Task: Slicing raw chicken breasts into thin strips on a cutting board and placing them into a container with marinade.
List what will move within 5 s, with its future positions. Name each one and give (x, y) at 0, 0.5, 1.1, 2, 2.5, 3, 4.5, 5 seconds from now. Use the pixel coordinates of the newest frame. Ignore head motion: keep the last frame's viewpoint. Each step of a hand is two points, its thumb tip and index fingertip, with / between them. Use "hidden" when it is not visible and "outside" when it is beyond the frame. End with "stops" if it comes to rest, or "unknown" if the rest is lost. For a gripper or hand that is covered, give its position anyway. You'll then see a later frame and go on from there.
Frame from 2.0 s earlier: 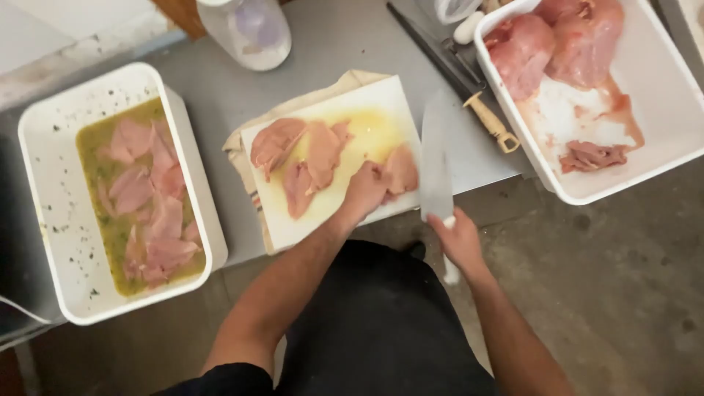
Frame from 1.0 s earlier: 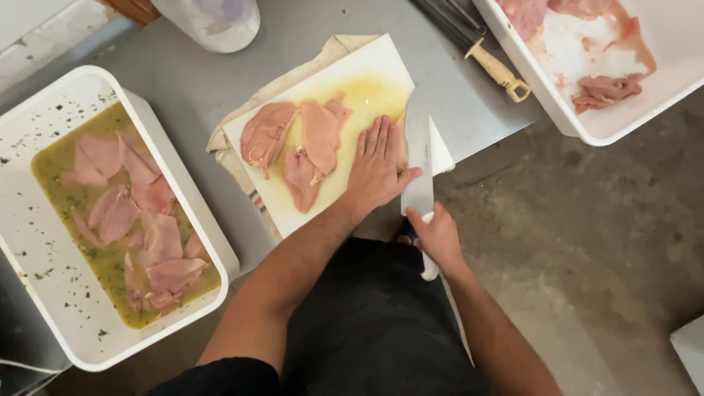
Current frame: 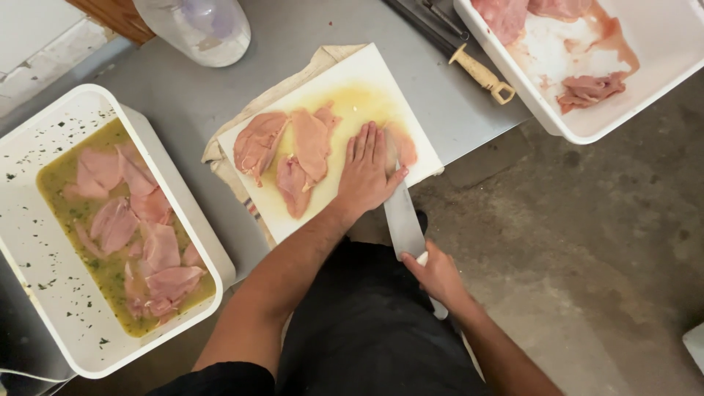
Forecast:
large white-handled chef's knife: (404, 223) (436, 275) (410, 230) (474, 243) (475, 222) (470, 208) (427, 225) (500, 213)
pale pink chicken piece: (394, 148) (393, 149) (389, 148) (335, 114) (321, 135) (342, 145) (119, 279) (119, 279)
thin pale chicken slice: (311, 143) (311, 143) (311, 143) (309, 145) (308, 146) (337, 155) (118, 285) (118, 285)
tapered dark pink chicken piece: (293, 185) (293, 185) (293, 185) (293, 185) (293, 185) (293, 185) (298, 181) (366, 147)
left hand: (408, 172)/(381, 132) (390, 163)/(381, 134) (361, 151)/(361, 151) (328, 132)/(348, 115) (336, 131)/(326, 146) (335, 157)/(332, 142) (277, 171)/(281, 180) (376, 145)/(351, 156)
right hand: (399, 255)/(417, 258) (442, 304)/(447, 295) (415, 262)/(421, 260) (475, 277)/(484, 286) (481, 254)/(493, 266) (479, 240)/(491, 248) (431, 261)/(444, 270) (501, 249)/(509, 260)

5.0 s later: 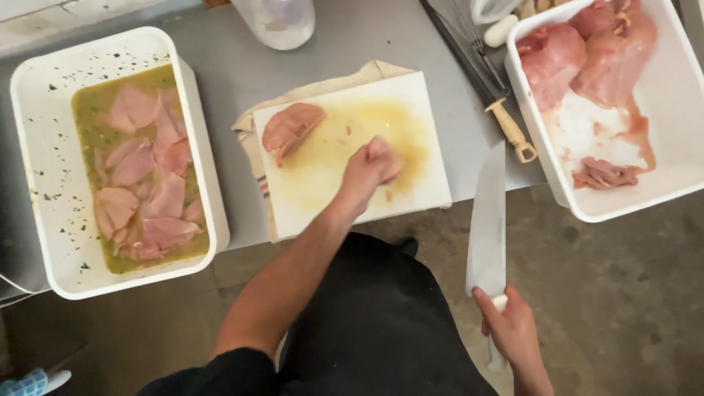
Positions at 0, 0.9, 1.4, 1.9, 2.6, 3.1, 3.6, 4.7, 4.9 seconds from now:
large white-handled chef's knife: (487, 257) (431, 182) (426, 186) (423, 202) (421, 227) (422, 256) (432, 237) (432, 195) (440, 208)
tapered dark pink chicken piece: (384, 161) (409, 158) (406, 157) (409, 155) (418, 158) (421, 160) (413, 164) stops
left hand: (394, 160)/(369, 164) (433, 178)/(419, 137) (437, 184)/(416, 135) (438, 184)/(417, 134) (437, 183)/(416, 134) (428, 174)/(416, 137) (412, 166)/(421, 141) (409, 155)/(405, 149) (409, 155)/(412, 144)
right hand: (479, 290)/(484, 303) (416, 204)/(429, 219) (413, 209)/(423, 224) (409, 225)/(420, 242) (414, 257)/(430, 266) (421, 286)/(439, 286) (423, 264)/(439, 277) (420, 218)/(429, 234) (427, 226)/(441, 241)

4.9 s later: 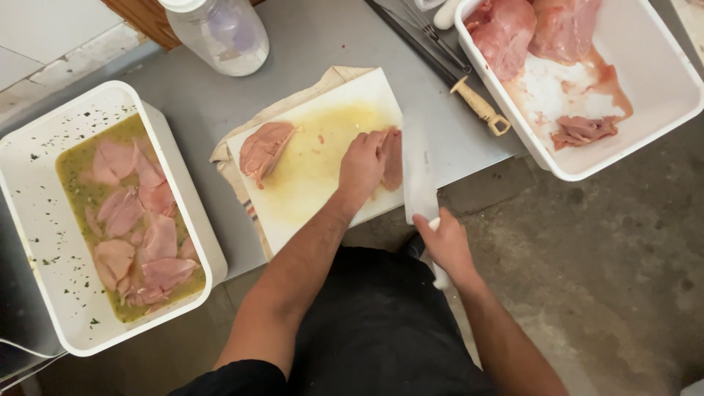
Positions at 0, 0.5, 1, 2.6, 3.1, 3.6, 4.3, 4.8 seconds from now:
large white-handled chef's knife: (421, 196) (413, 213) (456, 259) hidden (400, 253) (480, 261) (508, 245) (472, 255)
tapered dark pink chicken piece: (389, 157) (391, 158) (387, 158) (105, 159) (92, 180) stops
thick ragged chicken breast piece: (265, 150) (265, 150) (265, 150) (265, 150) (265, 150) (270, 157) (371, 157) (374, 152)
left hand: (382, 150)/(382, 139) (376, 151)/(380, 143) (371, 144)/(364, 143) (58, 163)/(61, 161) (79, 176)/(86, 164) (269, 156)/(270, 168) (361, 163)/(362, 171) (405, 179)/(401, 169)
right hand: (412, 216)/(430, 229) (412, 239)/(432, 248) (460, 287)/(469, 296) unknown

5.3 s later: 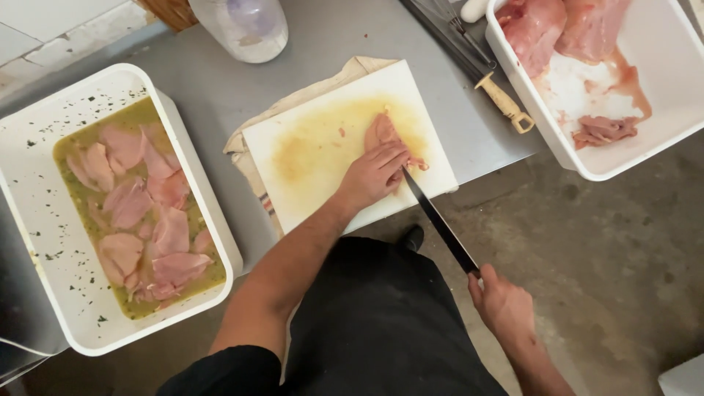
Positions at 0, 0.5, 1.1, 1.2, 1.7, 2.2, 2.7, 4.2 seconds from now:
large white-handled chef's knife: (454, 244) (439, 228) (442, 218) (441, 217) (434, 187) (424, 177) (429, 178) (403, 145)
left hand: (401, 168)/(409, 156) (403, 165)/(406, 152) (399, 172)/(400, 155) (400, 172)/(400, 155) (401, 172)/(398, 168) (401, 171)/(400, 163) (399, 172)/(395, 167) (395, 178)/(394, 168)
right hand: (472, 279)/(486, 287) (445, 257)/(458, 264) (452, 251)/(468, 253) (451, 250)/(466, 251) (448, 219)/(461, 221) (445, 211)/(453, 211) (447, 211)/(458, 213) (423, 178)/(430, 157)

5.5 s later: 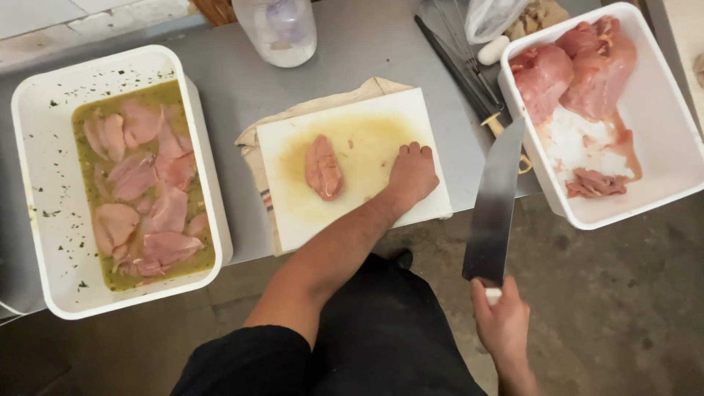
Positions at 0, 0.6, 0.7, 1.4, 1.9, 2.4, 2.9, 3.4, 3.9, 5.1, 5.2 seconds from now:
large white-handled chef's knife: (487, 244) (564, 290) (574, 292) (603, 307) (557, 258) (530, 242) (522, 246) (504, 252) (491, 254) (408, 255) (412, 273)
thick ragged chicken breast piece: (323, 167) (323, 167) (323, 167) (323, 167) (325, 166) (365, 160) (401, 162) (404, 167) (402, 167) (389, 164) (389, 162)
small chicken trimmings: (420, 157) (408, 176) (403, 176) (580, 194) stops
left hand: (426, 172)/(424, 159) (432, 194)/(422, 178) (416, 190)/(417, 181) (605, 168)/(614, 154) (318, 171)/(310, 177) (371, 165)/(367, 155) (426, 177)/(409, 147) (410, 184)/(409, 151) (404, 197)/(405, 162) (386, 183)/(391, 154) (382, 184)/(388, 154)
right hand: (477, 284)/(488, 295) (544, 325)/(547, 332) (553, 329)/(554, 336) (584, 342)/(581, 346) (550, 299)/(555, 306) (530, 285)/(532, 285) (520, 286)/(530, 293) (510, 294)/(513, 295) (500, 291)/(504, 292) (413, 290)/(424, 246) (419, 304)/(427, 259)

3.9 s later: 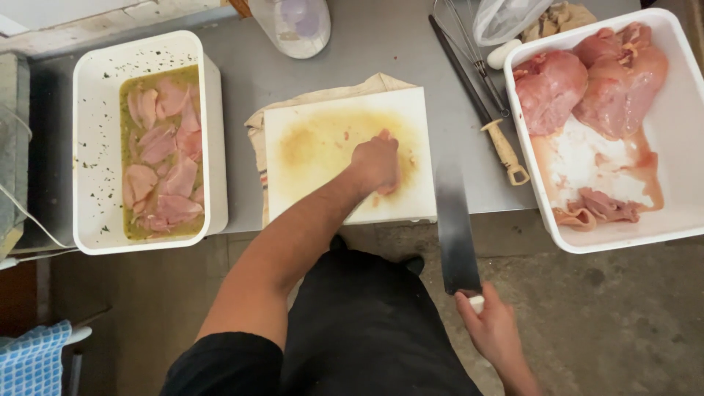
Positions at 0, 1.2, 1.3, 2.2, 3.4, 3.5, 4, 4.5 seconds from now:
large white-handled chef's knife: (459, 259) (362, 243) (362, 260) (364, 231) (359, 197) (359, 206) (359, 205) (388, 171)
thick ragged chicken breast piece: (386, 161) (372, 156) (370, 153) (360, 154) (369, 159) stops
left hand: (378, 189)/(387, 156) (359, 172)/(372, 145) (353, 171)/(367, 145) (340, 156)/(358, 136) (359, 170)/(364, 145) (358, 169)/(364, 147) (358, 154)/(365, 149) (378, 154)/(375, 138)
right hand: (459, 297)/(466, 300) (358, 276)/(379, 236) (359, 289)/(379, 249) (359, 261)/(382, 222) (356, 230)/(375, 193) (357, 242)/(375, 204) (354, 238)/(376, 204) (378, 197)/(394, 196)

